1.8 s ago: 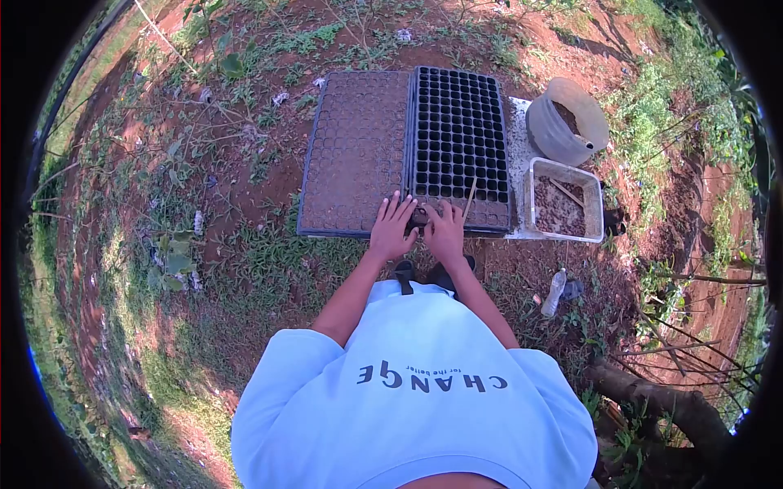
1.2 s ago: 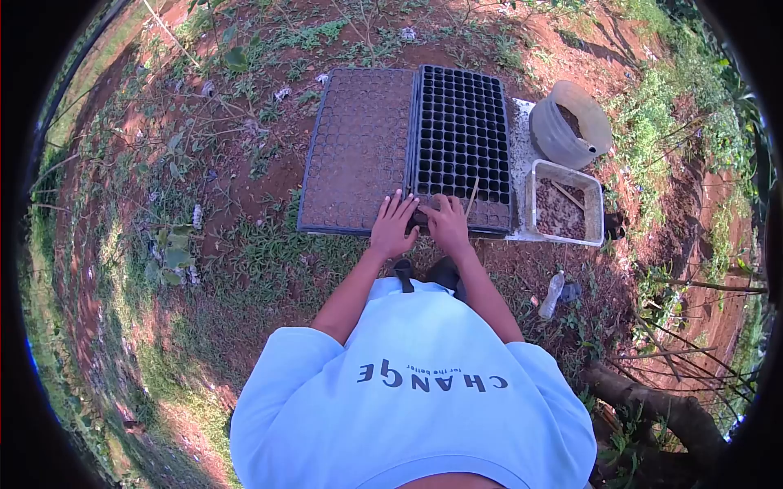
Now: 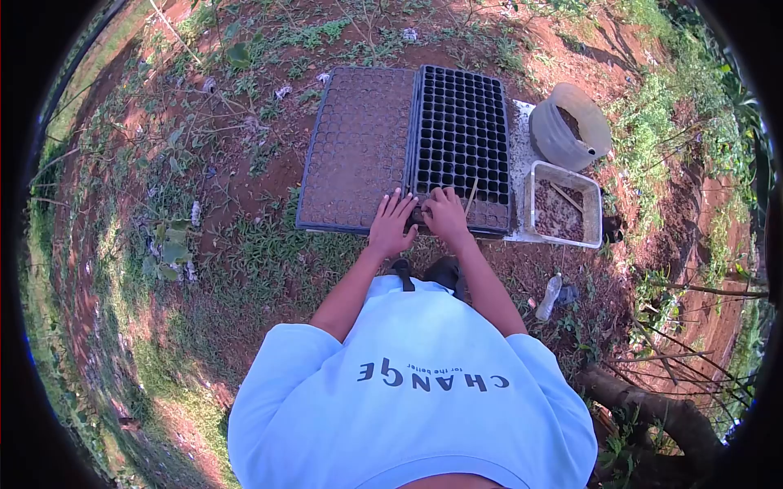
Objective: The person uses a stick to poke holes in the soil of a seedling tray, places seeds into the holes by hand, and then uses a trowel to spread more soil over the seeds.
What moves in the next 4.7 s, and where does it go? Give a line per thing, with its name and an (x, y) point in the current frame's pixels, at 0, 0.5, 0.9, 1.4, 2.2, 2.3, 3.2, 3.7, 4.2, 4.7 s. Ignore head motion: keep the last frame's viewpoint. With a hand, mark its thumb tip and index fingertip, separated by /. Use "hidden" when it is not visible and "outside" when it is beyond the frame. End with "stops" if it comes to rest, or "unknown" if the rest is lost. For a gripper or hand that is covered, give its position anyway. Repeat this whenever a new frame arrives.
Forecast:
thin wooden stick: (471, 199) (471, 199) (471, 199) (471, 199) (471, 199) (471, 199) (471, 199) (471, 199) (472, 197) (436, 220)
right hand: (426, 214)/(426, 209) (424, 209)/(426, 205) (423, 209)/(423, 207) (426, 212)/(427, 205) (425, 211)/(427, 208) (425, 212)/(427, 210) (427, 216)/(425, 208) (437, 219)/(432, 204) (463, 212)/(469, 201) (457, 224)/(447, 215)

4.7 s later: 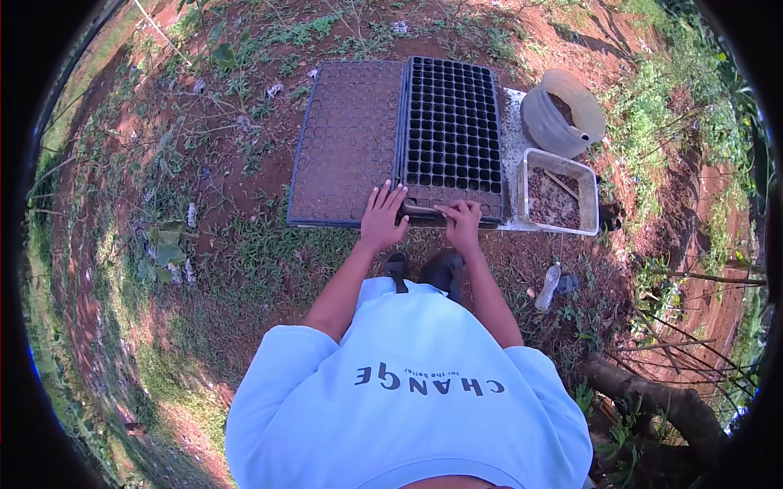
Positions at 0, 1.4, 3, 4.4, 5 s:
thin wooden stick: (427, 210) (430, 200) (430, 203) (439, 196) (433, 195)

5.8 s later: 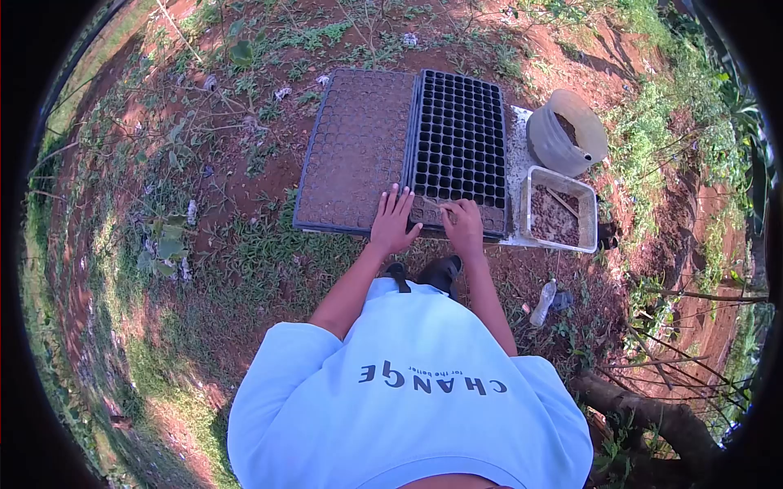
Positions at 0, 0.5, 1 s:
right hand: (445, 211)/(446, 206) (433, 204)/(436, 188) (441, 206)/(446, 190)

